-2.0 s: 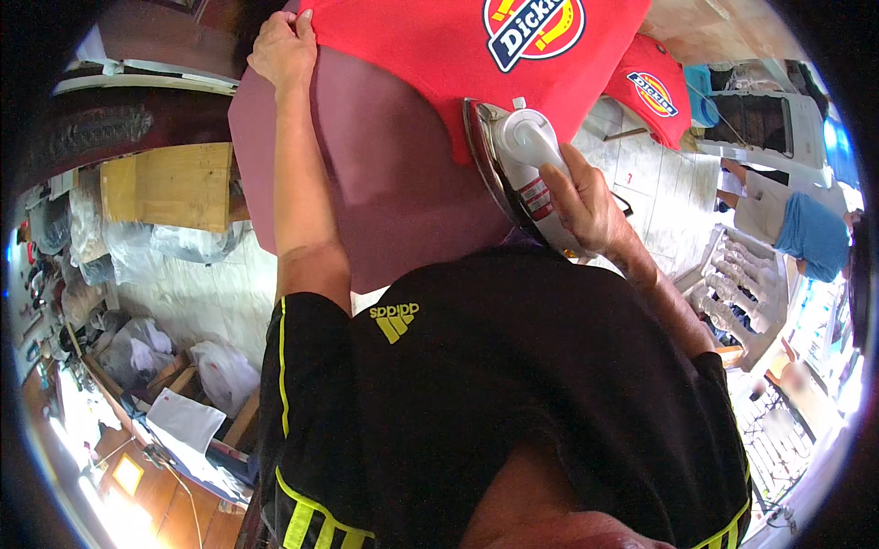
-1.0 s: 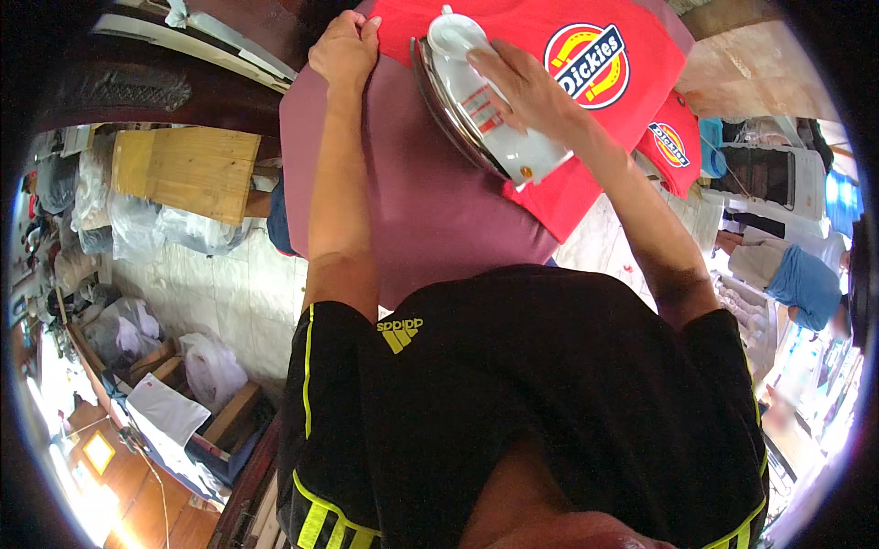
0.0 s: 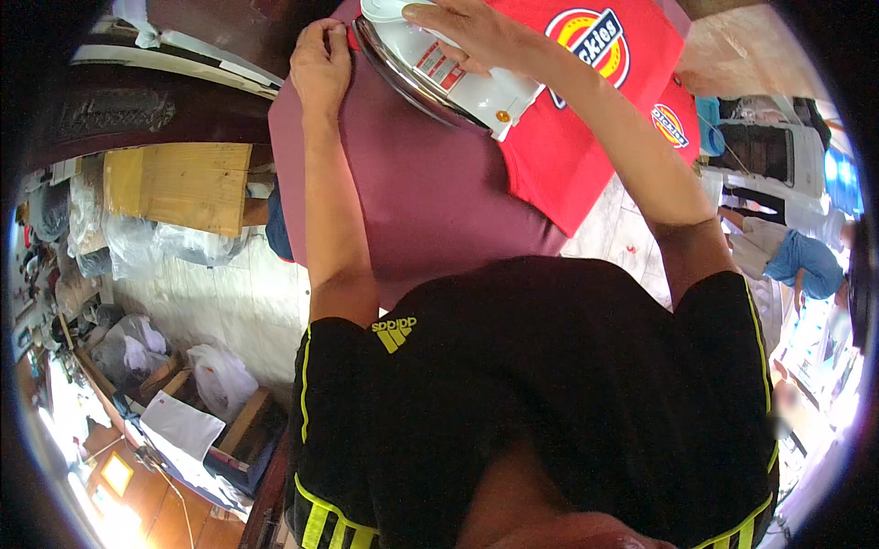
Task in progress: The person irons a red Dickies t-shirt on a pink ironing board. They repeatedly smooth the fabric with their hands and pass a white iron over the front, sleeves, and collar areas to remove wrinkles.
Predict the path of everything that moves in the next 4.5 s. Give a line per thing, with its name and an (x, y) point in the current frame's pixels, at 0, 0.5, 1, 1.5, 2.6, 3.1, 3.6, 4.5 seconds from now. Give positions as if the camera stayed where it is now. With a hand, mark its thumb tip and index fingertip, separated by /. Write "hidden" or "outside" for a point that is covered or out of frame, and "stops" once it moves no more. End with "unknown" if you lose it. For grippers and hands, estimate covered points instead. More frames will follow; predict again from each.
white clothes iron: (442, 66) (571, 205) (590, 206) (674, 157) (661, 20) outside outside outside
red sleeveless Dickies shirt: (570, 41) (536, 46) (536, 46) (536, 46) (536, 46) (550, 49) (551, 45) (552, 34)
left hand: (342, 30)/(335, 27) (356, 31)/(330, 25) (469, 80)/(441, 45) (584, 142)/(567, 98) outside outside outside outside
right hand: (433, 60)/(405, 25) (589, 201)/(583, 171) (598, 209)/(595, 190) (683, 158)/(688, 136) (669, 5)/(663, 0) outside outside outside

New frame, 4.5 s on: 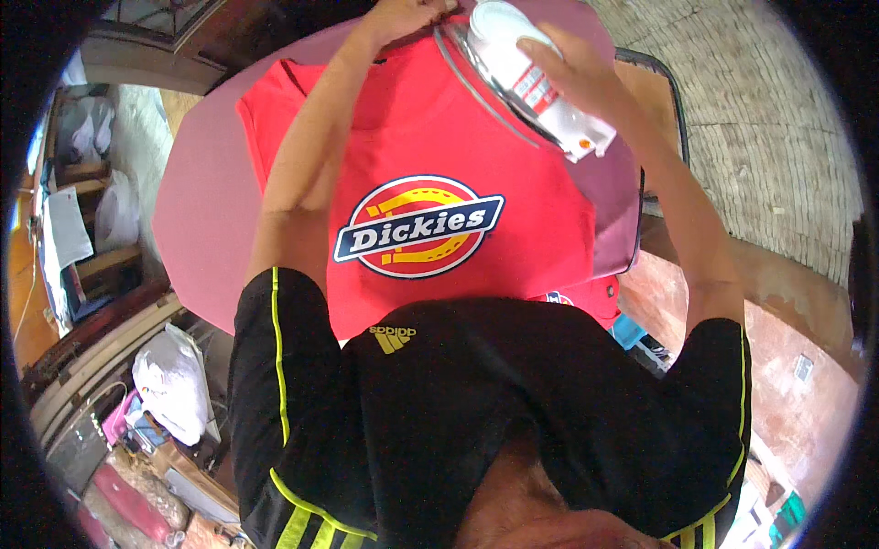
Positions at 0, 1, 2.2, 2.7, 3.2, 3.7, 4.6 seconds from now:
white clothes iron: (529, 85) (411, 131) (308, 90) (321, 101) (315, 102) (275, 116) (271, 262)
red sleeveless Dickies shirt: (419, 185) (410, 198) (401, 193) (401, 198) (408, 188) stops
left hand: (444, 2)/(444, 9) (266, 83)/(255, 89) (253, 88)/(250, 84) (254, 90)/(252, 88) (254, 89)/(251, 87) (268, 240)/(258, 251) (268, 337)/(262, 333)
right hand: (523, 47)/(528, 37) (421, 120)/(430, 99) (262, 51)/(296, 39) (278, 56)/(304, 49) (280, 76)/(305, 60) (236, 97)/(258, 78) (271, 253)/(257, 230)

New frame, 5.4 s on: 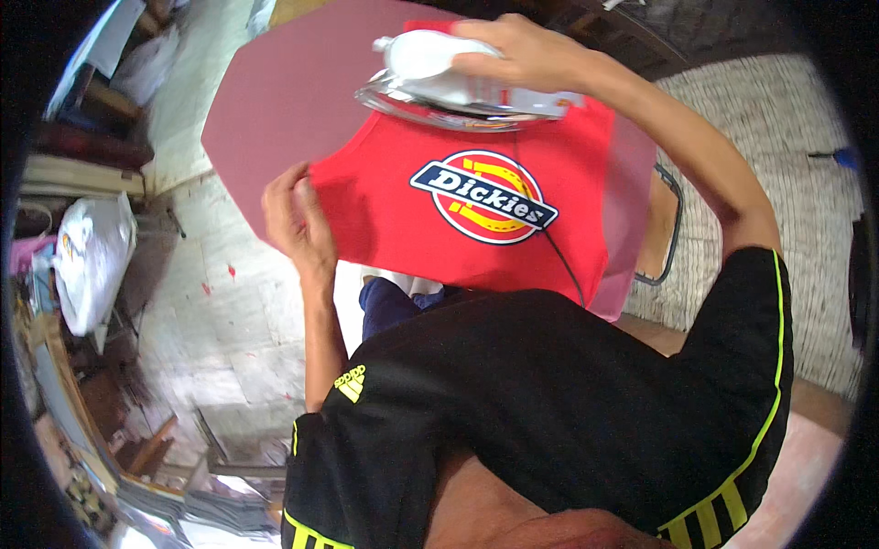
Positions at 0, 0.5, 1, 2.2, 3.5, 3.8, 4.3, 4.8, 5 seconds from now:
white clothes iron: (460, 85) (630, 127) (559, 101) (556, 93) (601, 164) (610, 187) (612, 142) (613, 147) (613, 164)
red sleeveless Dickies shirt: (481, 172) (481, 172) (481, 172) (481, 172) (481, 172) (481, 172) (476, 192) (470, 196) (466, 195)
left hand: (302, 183)/(303, 167) (513, 92)/(521, 76) (462, 53)/(463, 29) (456, 46)/(455, 21) (524, 112)/(528, 82) (575, 96)/(577, 85) (572, 89)/(571, 83) (574, 92)/(571, 86) (571, 85)/(566, 83)
right hand: (454, 67)/(462, 57) (646, 104)/(645, 104) (565, 80)/(563, 75) (558, 58)/(558, 66) (621, 143)/(619, 149) (637, 176)/(630, 182) (635, 114)/(632, 119) (637, 121)/(640, 118) (634, 152)/(639, 143)

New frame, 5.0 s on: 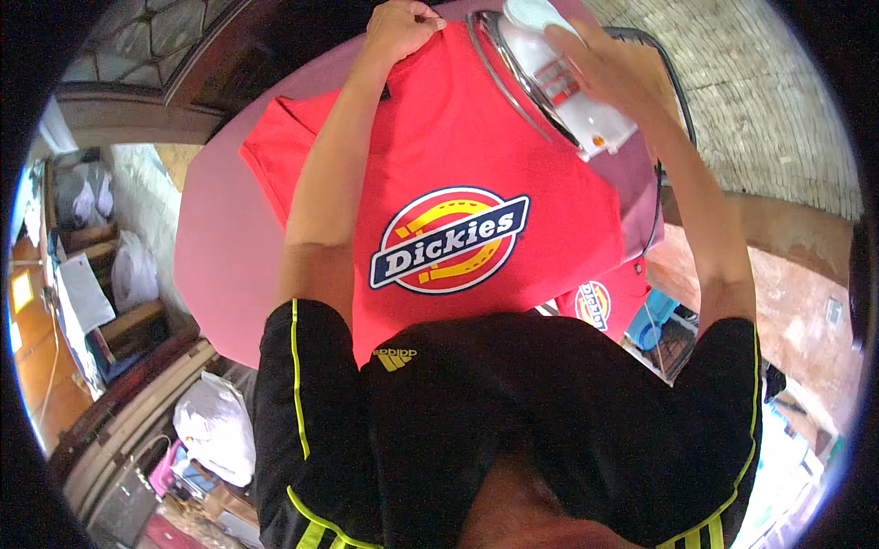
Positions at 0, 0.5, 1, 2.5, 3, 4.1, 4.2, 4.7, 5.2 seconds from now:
white clothes iron: (549, 82) (510, 58) (504, 125) (370, 141) (313, 126) (311, 153) (318, 175) (318, 305) (317, 325)
left hand: (438, 22)/(432, 23) (396, 69)/(375, 51) (339, 131)/(293, 116) (264, 142)/(245, 122) (267, 179)/(240, 167) (312, 306)/(308, 318) (317, 312)/(315, 325) (334, 365)/(321, 367) (325, 407)/(311, 397)
right hand: (561, 51)/(559, 32) (483, 4)/(496, 19) (502, 109)/(500, 87) (311, 124)/(342, 101) (247, 99)/(279, 79) (265, 152)/(276, 130) (289, 175)/(291, 152) (307, 324)/(292, 300) (294, 353)/(285, 323)

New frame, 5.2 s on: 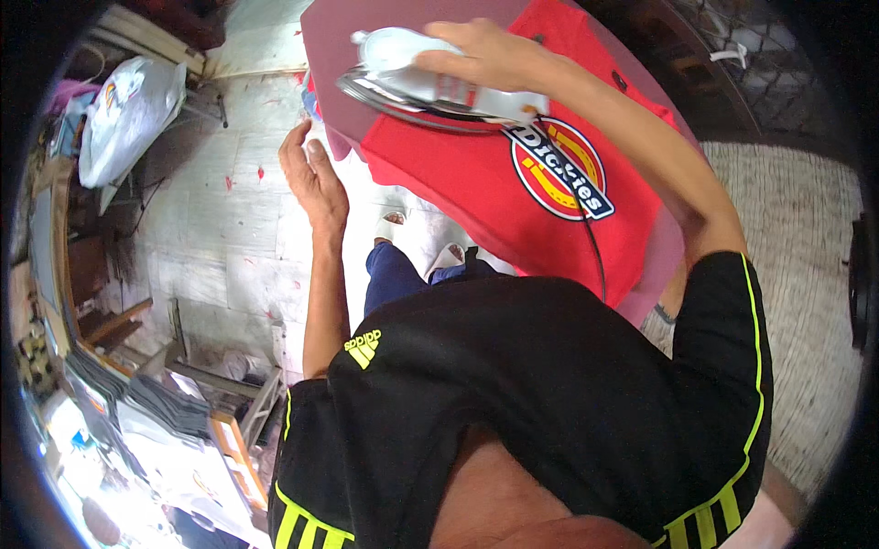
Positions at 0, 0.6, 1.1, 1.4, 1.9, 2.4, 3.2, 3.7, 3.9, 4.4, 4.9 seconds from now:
white clothes iron: (433, 88) (675, 316) (680, 289) (690, 290) stops
red sleeveless Dickies shirt: (543, 154) (543, 154) (543, 154) (543, 154) (543, 154) (543, 154) (548, 158) (570, 152) stops
left hand: (317, 139)/(312, 123) (467, 124)/(476, 91) (449, 119)/(456, 85) (452, 118)/(456, 83) (463, 130)/(467, 86) (363, 124)/(353, 100) (404, 125)/(401, 92) (452, 140)/(453, 88) (467, 121)/(467, 88) (563, 35)/(570, 18) (649, 169)/(668, 155)
right hand: (424, 64)/(435, 53) (714, 297)/(702, 305) (717, 279)/(701, 286) (722, 276)/(708, 283) (685, 272)/(712, 273) (615, 307)/(635, 310) (623, 296)/(629, 298) (622, 296)/(637, 293) (630, 281)/(636, 276) (662, 138)/(664, 134) (697, 153)/(701, 150)

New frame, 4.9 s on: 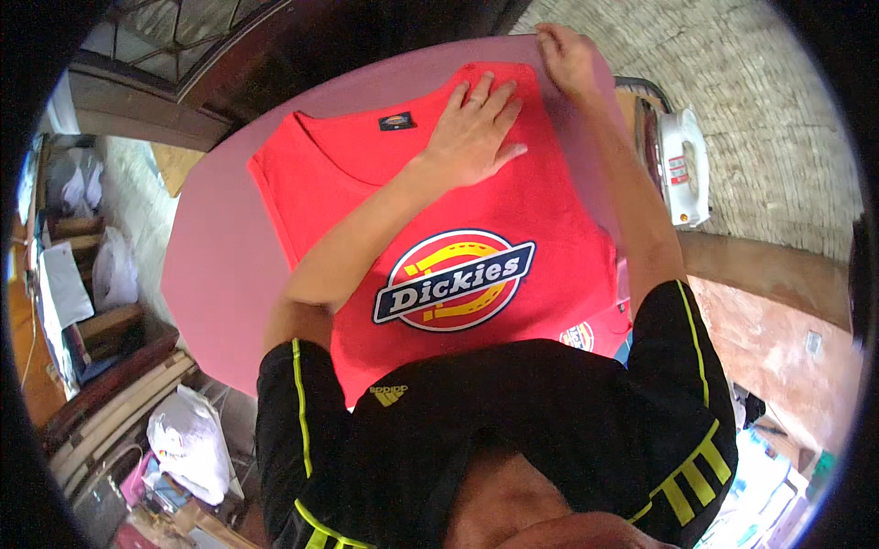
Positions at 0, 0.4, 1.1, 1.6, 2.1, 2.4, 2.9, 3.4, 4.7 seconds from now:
left hand: (518, 139)/(518, 98) (412, 99)/(411, 62) (302, 117)/(285, 117) (327, 127)/(322, 118) (521, 120)/(538, 109) (638, 272)/(658, 269) (587, 368)/(585, 362) (573, 356)/(578, 353) (596, 230)/(599, 222)
right hand: (539, 44)/(539, 32) (534, 89)/(534, 63) (354, 138)/(354, 127) (472, 77)/(468, 67) (549, 156)/(561, 108) (590, 301)/(642, 250) (582, 369)/(586, 351) (604, 347)/(598, 367) (577, 307)/(574, 305)

